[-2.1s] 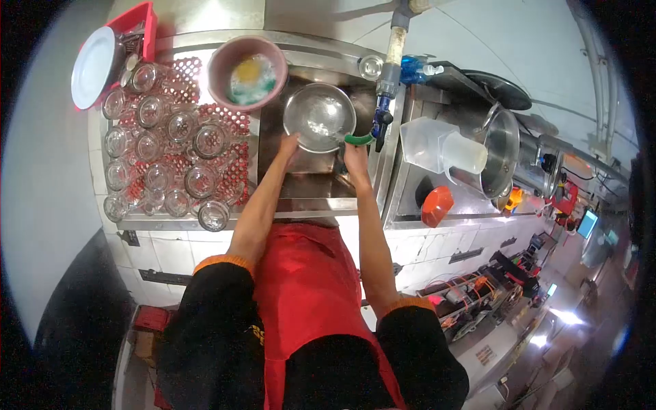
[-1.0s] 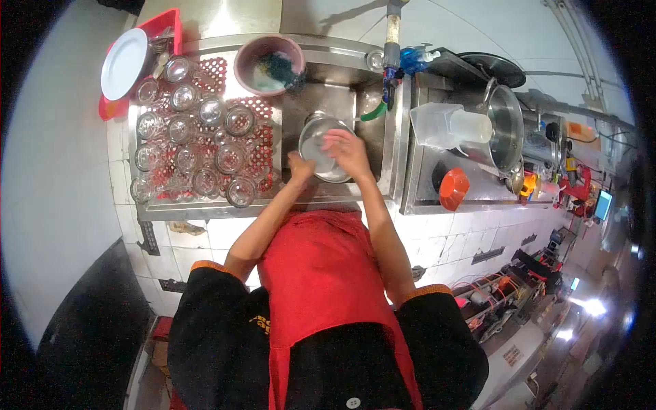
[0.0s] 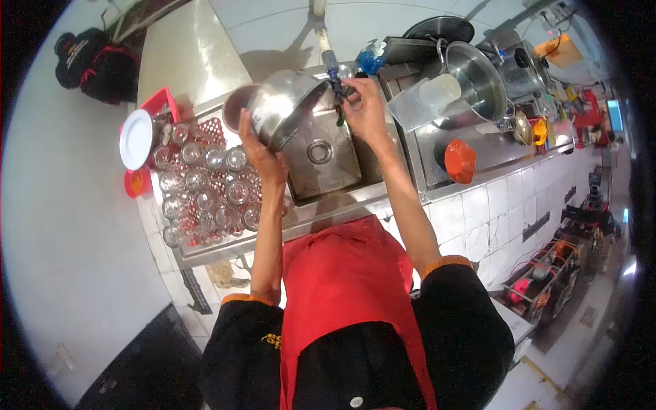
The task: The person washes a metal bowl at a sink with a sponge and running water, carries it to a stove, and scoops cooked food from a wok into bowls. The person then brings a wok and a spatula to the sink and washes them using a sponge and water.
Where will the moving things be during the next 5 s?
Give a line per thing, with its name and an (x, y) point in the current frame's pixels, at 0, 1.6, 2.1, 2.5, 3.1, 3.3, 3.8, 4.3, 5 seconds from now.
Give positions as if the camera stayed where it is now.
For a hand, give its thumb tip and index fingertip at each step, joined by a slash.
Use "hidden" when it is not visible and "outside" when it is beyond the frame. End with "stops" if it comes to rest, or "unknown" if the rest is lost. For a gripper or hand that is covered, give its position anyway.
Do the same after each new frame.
stainless steel bowl: (284, 108) (352, 152) (395, 171) (525, 234) (516, 277) (554, 266) (579, 265) (596, 262) (573, 233)
left hand: (272, 138)/(249, 113) (329, 173)/(319, 156) (395, 192)/(394, 178) (517, 239)/(522, 244) (513, 278)/(509, 277) (548, 264)/(550, 259) (602, 269)/(607, 267) (596, 260)/(599, 256) (572, 237)/(571, 237)
right hand: (341, 103)/(348, 79) (422, 327)/(424, 328) (444, 312)/(444, 307) (450, 319)/(447, 322) (459, 338)/(455, 338) (488, 323)/(486, 323) (528, 301)/(527, 300) (519, 304)/(516, 305) (575, 258)/(574, 256)

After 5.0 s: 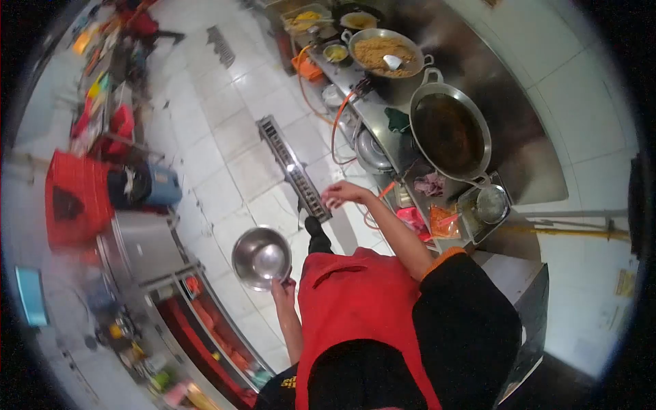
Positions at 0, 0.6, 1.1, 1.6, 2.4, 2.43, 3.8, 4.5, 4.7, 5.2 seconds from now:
stainless steel bowl: (261, 258) (217, 76) (243, 62) (273, 32) (286, 32) (286, 33) (333, 6) (374, 32) (384, 32) (354, 12)
long metal spatula: (384, 68) (378, 46) (398, 36) (385, 30) (383, 13) (385, 14) (369, 27) (386, 3) (374, 5) (392, 26)
left hand: (278, 274)/(279, 270) (223, 94)/(227, 93) (240, 75)/(244, 79) (261, 37)/(265, 43) (271, 39)/(275, 43) (271, 39)/(275, 43) (320, 8)/(320, 12) (361, 31)/(357, 37) (371, 31)/(371, 37) (340, 11)/(342, 20)
right hand: (325, 194)/(322, 198) (372, 59)/(362, 64) (400, 56)/(406, 63) (390, 41)/(395, 41) (386, 29)/(389, 33) (389, 31)/(392, 35) (378, 52)/(374, 52) (400, 22)/(396, 23) (372, 31)/(375, 34) (383, 48)/(387, 53)

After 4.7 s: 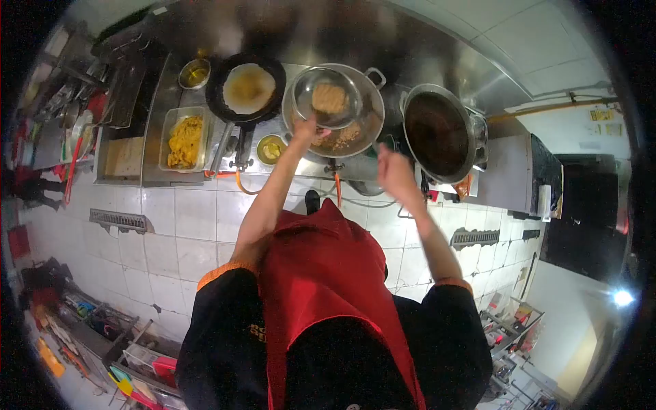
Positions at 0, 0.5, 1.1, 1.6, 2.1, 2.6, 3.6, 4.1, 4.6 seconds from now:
stainless steel bowl: (327, 98) (269, 106) (258, 138) (318, 118) (293, 112) (241, 147) (317, 102) (234, 132) (264, 125)
long metal spatula: (359, 121) (381, 121) (351, 145) (379, 114) (375, 98) (343, 142) (373, 96) (336, 140) (358, 126)
left hand: (315, 114)/(316, 117) (257, 125)/(265, 129) (245, 157)/(251, 158) (309, 128)/(314, 132) (277, 129)/(283, 131) (229, 169)/(233, 168) (303, 118)/(303, 117) (223, 157)/(225, 152) (251, 144)/(255, 143)
right hand: (385, 160)/(381, 155) (385, 152)/(389, 150) (381, 152)/(376, 155) (422, 139)/(417, 142) (400, 136)/(399, 137) (361, 156)/(356, 153) (404, 156)/(405, 141) (343, 162)/(345, 162) (391, 143)/(386, 146)

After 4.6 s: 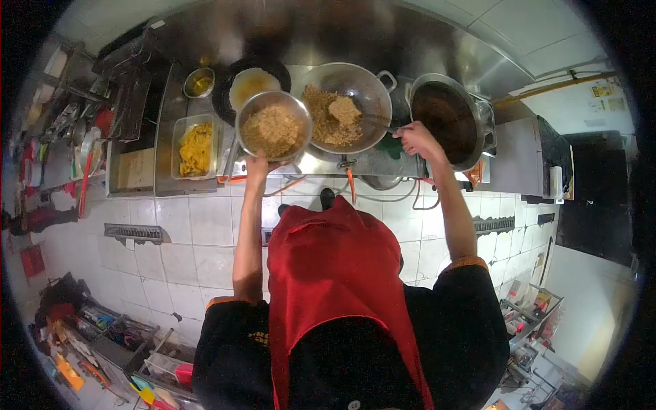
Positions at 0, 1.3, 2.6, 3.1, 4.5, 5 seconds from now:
stainless steel bowl: (274, 126) (233, 146) (303, 172) (335, 122) (383, 180) (383, 167)
long metal spatula: (366, 120) (346, 141) (355, 133) (382, 111) (347, 130) (347, 130)
green cloth: (390, 146) (390, 146) (390, 146) (390, 146) (398, 138) (405, 132)
left hand: (262, 146)/(266, 144) (228, 170)/(227, 165) (286, 191)/(290, 192) (322, 131)/(327, 134) (366, 190)/(362, 193) (354, 172)/(356, 170)
right hand: (399, 133)/(395, 137) (376, 168)/(375, 170) (380, 144)/(376, 149) (433, 139)/(426, 145) (387, 160)/(390, 153) (402, 139)/(399, 141)

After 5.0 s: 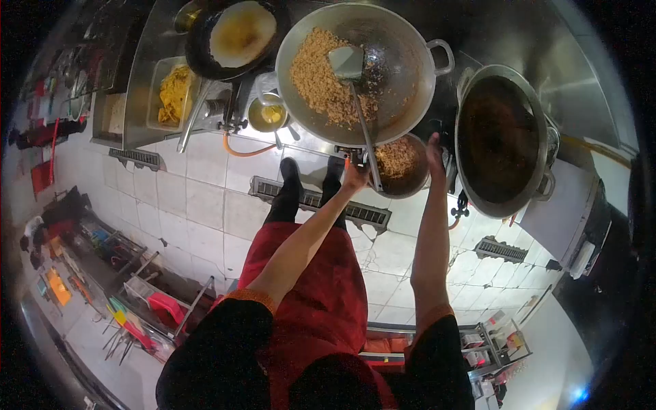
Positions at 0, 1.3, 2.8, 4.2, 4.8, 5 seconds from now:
long metal spatula: (358, 102) hidden (358, 94) (349, 108) (347, 87) (362, 77)
silver two-handled wok: (356, 75) (356, 75) (356, 75) (345, 65) (356, 74) (350, 72)
green cloth: (442, 134) hidden (255, 118) (267, 81) (286, 111) (278, 111)
left hand: (359, 158)/(364, 155) outside/(304, 407) (241, 115)/(240, 115) (264, 79)/(262, 76) (283, 104)/(277, 105) (279, 103)/(274, 109)
right hand: (436, 137)/(432, 137) (350, 249)/(350, 242) (360, 155)/(367, 164) (367, 174)/(374, 162) (340, 142)/(349, 122) (347, 139)/(356, 125)

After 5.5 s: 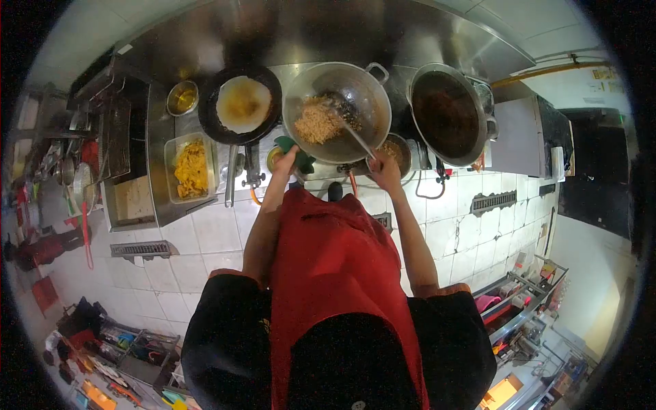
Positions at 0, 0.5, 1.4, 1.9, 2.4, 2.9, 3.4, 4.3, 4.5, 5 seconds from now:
long metal spatula: (348, 127) (340, 141) (381, 120) (357, 167) (405, 161) (411, 178) (417, 176) (351, 153) (345, 133) (374, 119)
silver two-handled wok: (336, 113) (337, 109) (348, 112) (355, 126) (351, 117) (334, 114) (338, 116) (342, 113) (343, 112) (348, 113)
green cloth: (295, 154) (299, 153) (303, 160) (309, 173) (306, 169) (294, 167) (301, 170) stops
left hand: (297, 146)/(296, 151) (302, 145)/(301, 149) (308, 155)/(306, 153) (314, 170)/(310, 169) (311, 164)/(306, 165) (297, 161)/(295, 160) (305, 166)/(303, 168) stops
right hand: (377, 162)/(374, 150) (373, 175)/(370, 164) (385, 162)/(386, 158) (375, 183)/(371, 189) (432, 198)/(425, 201) (418, 209)/(417, 210) (429, 209)/(429, 207) (391, 196)/(386, 186) (383, 178)/(378, 163) (398, 161)/(396, 145)

